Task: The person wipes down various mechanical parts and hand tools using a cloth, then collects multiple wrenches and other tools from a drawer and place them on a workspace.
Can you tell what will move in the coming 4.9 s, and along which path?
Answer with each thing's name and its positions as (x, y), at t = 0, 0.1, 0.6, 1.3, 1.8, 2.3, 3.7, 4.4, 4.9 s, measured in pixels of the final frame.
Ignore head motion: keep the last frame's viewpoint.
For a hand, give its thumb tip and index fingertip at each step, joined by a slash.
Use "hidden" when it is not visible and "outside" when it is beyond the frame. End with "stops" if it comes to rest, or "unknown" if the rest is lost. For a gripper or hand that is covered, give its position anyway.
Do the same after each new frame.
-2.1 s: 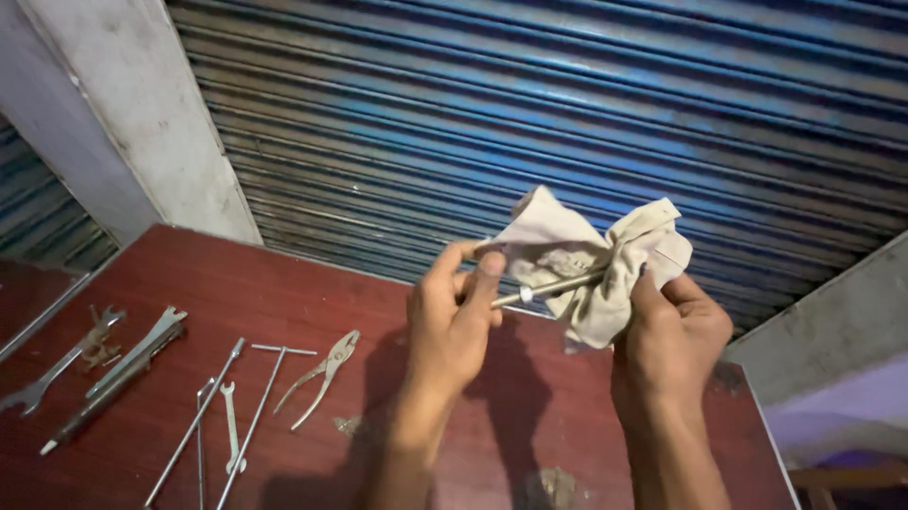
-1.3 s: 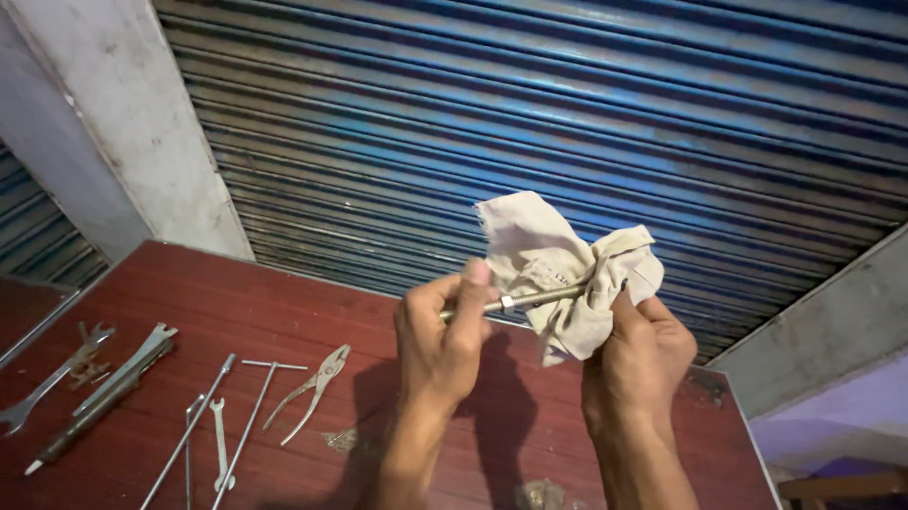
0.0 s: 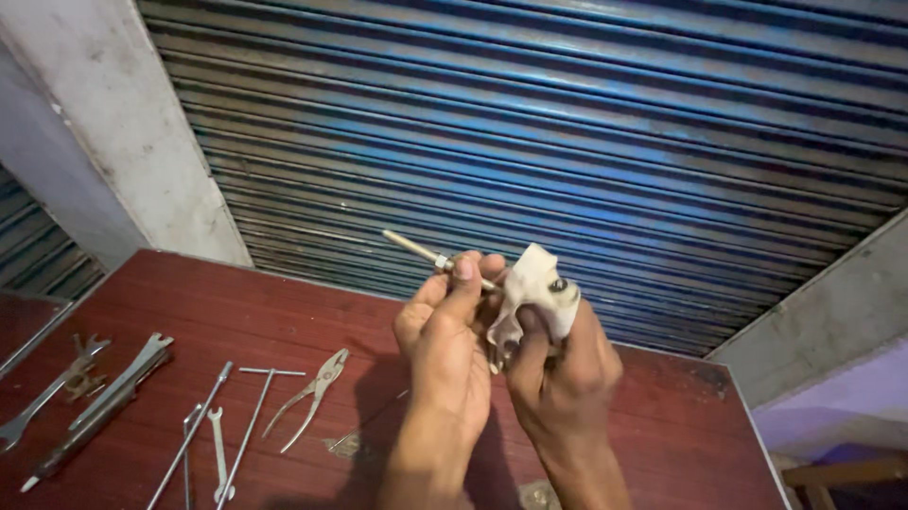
long metal bolt with nut: (463, 272) (470, 273) (525, 311) (696, 379) (861, 414) outside hidden hidden hidden
off-white cloth: (531, 300) (523, 320) (667, 331) (852, 447) outside outside hidden hidden hidden
left hand: (467, 264)/(483, 262) (487, 268)/(502, 265) (526, 306)/(534, 298) (707, 366)/(716, 368) (895, 432)/(893, 434) outside unknown
right hand: (535, 309)/(539, 303) (539, 308)/(528, 323) (620, 364)/(646, 307) outside outside outside unknown

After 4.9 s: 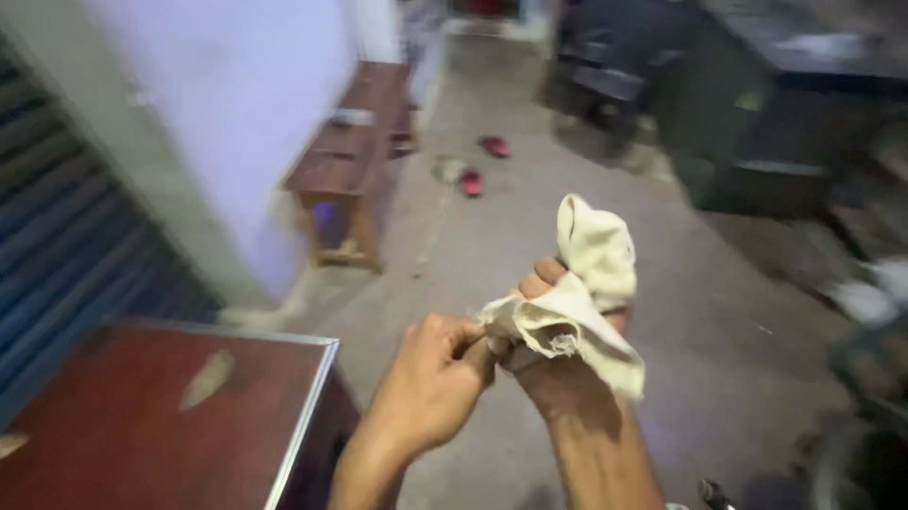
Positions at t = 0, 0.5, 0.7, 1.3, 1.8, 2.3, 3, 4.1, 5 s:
long metal bolt with nut: (491, 333) (215, 390) (141, 458) outside outside hidden hidden outside outside
off-white cloth: (577, 297) (283, 272) (250, 336) (70, 496) outside outside outside outside outside
left hand: (493, 338)/(492, 365) (205, 418)/(209, 395) (166, 468)/(182, 487) outside outside unknown
right hand: (559, 259)/(550, 279) (271, 226)/(224, 235) (162, 270)/(112, 304) outside outside outside outside outside unknown

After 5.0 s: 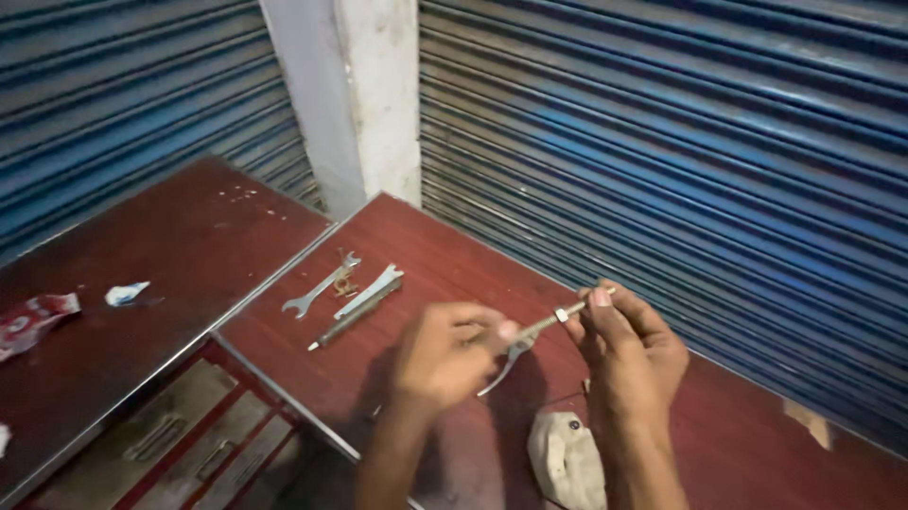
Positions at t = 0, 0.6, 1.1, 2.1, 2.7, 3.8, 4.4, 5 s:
long metal bolt with nut: (542, 324) (538, 301) (394, 413) outside outside hidden hidden hidden
left hand: (506, 331)/(500, 321) (457, 328)/(465, 324) (323, 477)/(358, 479) outside unknown
right hand: (602, 293)/(604, 281) (602, 276)/(591, 249) (403, 419)/(395, 352) outside outside unknown

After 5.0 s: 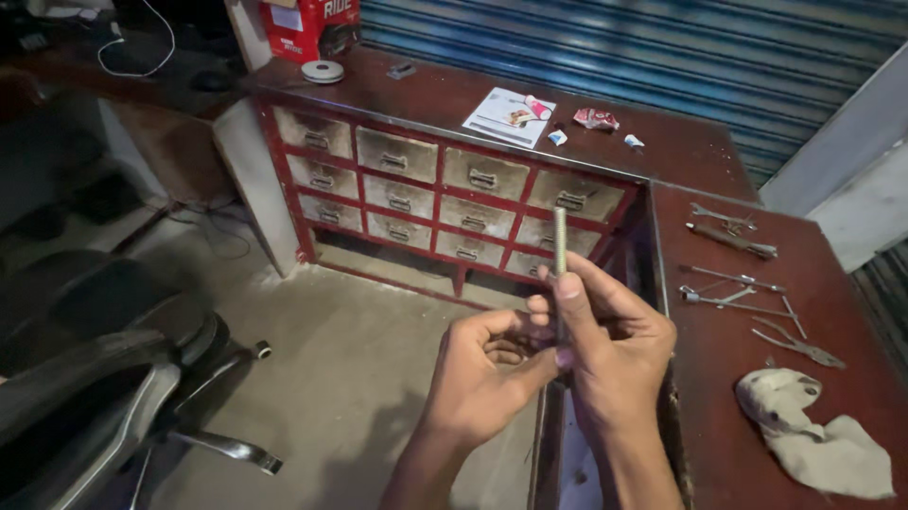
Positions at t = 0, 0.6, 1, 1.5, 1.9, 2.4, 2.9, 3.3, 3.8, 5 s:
long metal bolt with nut: (560, 288) (506, 261) (445, 232) (457, 204) (443, 162) (391, 135) (380, 117) (384, 94) (380, 81) (354, 55)
left hand: (560, 357)/(555, 343) (507, 293)/(515, 287) (460, 257)/(467, 262) (452, 219)/(468, 212) (409, 155)/(401, 140) (342, 132)/(347, 163) (338, 130)/(351, 126) (362, 122)/(363, 125) (356, 103)/(364, 103) (308, 48)/(305, 48)
right hand: (566, 280)/(562, 258) (501, 255)/(510, 235) (464, 237)/(467, 223) (484, 194)/(476, 185) (490, 149)/(482, 150) (460, 115)/(462, 115) (398, 100)/(419, 88) (391, 70)/(402, 66) (388, 67)/(396, 64) (388, 51)/(382, 61)

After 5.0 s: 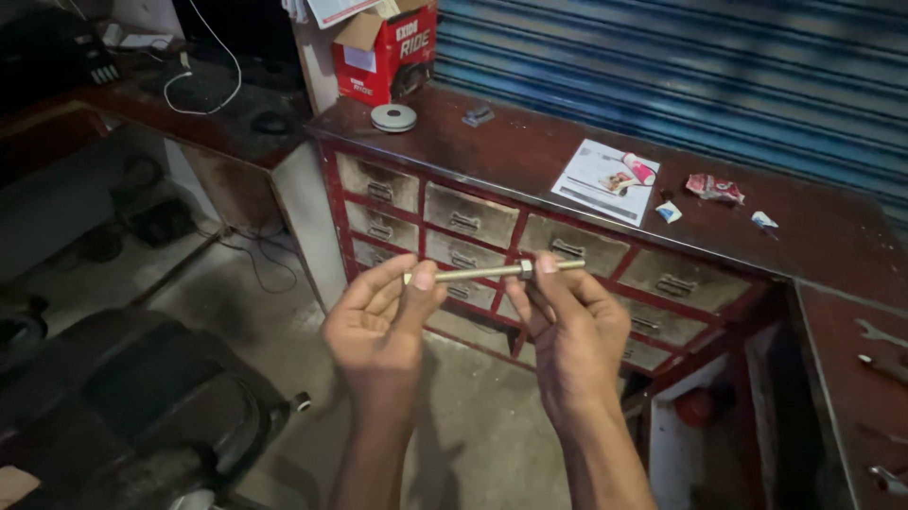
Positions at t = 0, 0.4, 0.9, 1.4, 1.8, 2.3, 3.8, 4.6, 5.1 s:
long metal bolt with nut: (494, 271) (485, 252) (485, 223) (485, 215) (484, 214) (483, 210) (489, 193) (491, 184) (480, 180)
left hand: (424, 272)/(414, 255) (415, 256)/(408, 239) (409, 219)/(408, 197) (412, 208)/(411, 193) (412, 208)/(411, 193) (404, 204)/(406, 192) (414, 188)/(419, 168) (422, 180)/(417, 167) (415, 170)/(410, 164)
right hand: (549, 261)/(535, 270) (538, 243)/(522, 247) (535, 220)/(521, 225) (536, 211)/(523, 212) (534, 208)/(520, 208) (533, 202)/(518, 203) (540, 189)/(538, 203) (526, 184)/(541, 166) (514, 182)/(526, 167)

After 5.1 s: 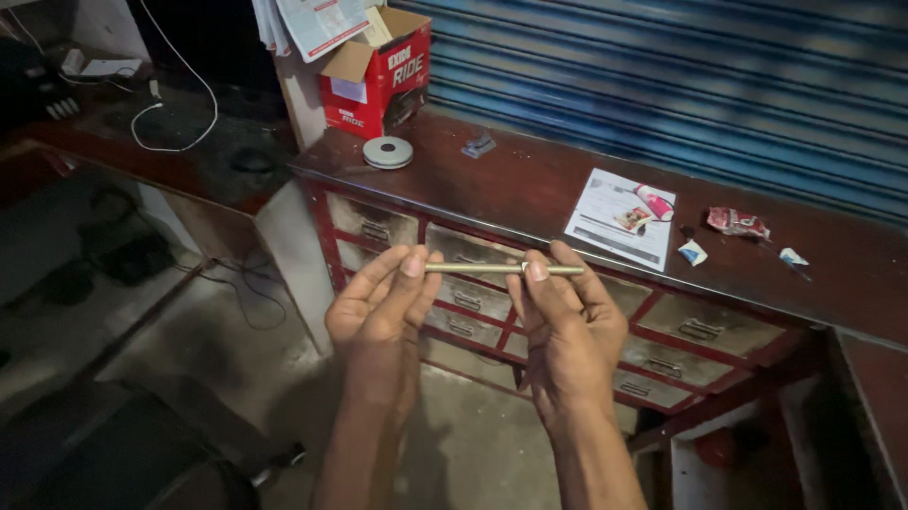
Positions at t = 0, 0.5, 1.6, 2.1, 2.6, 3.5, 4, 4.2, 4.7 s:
long metal bolt with nut: (495, 268) (470, 222) (453, 161) (449, 157) (453, 151) (448, 137) (449, 131) (450, 133) (442, 134)
left hand: (413, 262)/(408, 247) (393, 213)/(394, 203) (385, 151)/(393, 149) (382, 144)/(390, 142) (392, 141)/(394, 136) (384, 134)/(386, 129) (386, 126)/(388, 122) stops
right hand: (537, 271)/(550, 245) (517, 222)/(522, 208) (496, 155)/(496, 152) (492, 151)/(492, 147) (495, 146)/(496, 143) (482, 131)/(489, 127) (477, 131)/(489, 121) (478, 132)/(489, 127) (466, 128)/(468, 134)

